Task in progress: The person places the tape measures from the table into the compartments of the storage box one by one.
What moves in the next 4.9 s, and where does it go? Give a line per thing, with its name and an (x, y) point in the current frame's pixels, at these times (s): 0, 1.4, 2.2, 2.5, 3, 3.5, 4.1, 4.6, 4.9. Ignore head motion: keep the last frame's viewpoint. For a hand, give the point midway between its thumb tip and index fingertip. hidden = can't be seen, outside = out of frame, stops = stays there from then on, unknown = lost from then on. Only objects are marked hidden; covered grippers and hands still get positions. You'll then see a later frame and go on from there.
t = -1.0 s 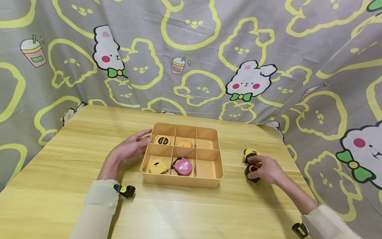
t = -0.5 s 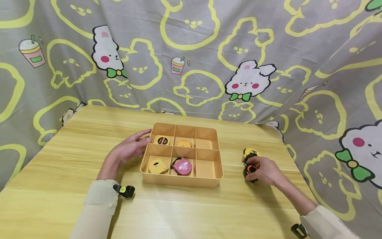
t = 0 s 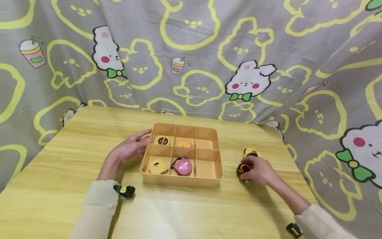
black and orange tape measure: (244, 171) (243, 171) (241, 166) (239, 162) (237, 150) (229, 138) (214, 134) (208, 135) (207, 137)
right hand: (242, 171) (241, 171) (238, 167) (236, 162) (234, 150) (226, 138) (210, 133) (205, 134) (203, 136)

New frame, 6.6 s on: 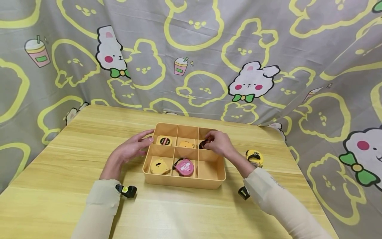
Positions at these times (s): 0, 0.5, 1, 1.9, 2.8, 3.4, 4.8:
right hand: (205, 143) (204, 143) (202, 144) (208, 139) (233, 135) (248, 142) (250, 158)

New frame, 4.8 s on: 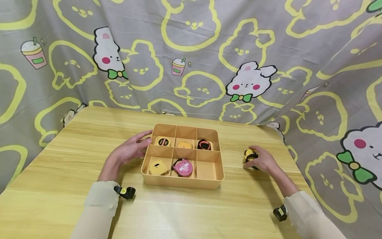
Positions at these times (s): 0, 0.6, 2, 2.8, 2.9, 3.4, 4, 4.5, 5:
yellow tape measure with black strap: (251, 157) (250, 156) (249, 151) (236, 143) (234, 143) (222, 146) (208, 156) (205, 163) (204, 166)
right hand: (248, 157) (249, 156) (248, 149) (234, 143) (232, 143) (219, 147) (205, 159) (204, 166) (201, 169)

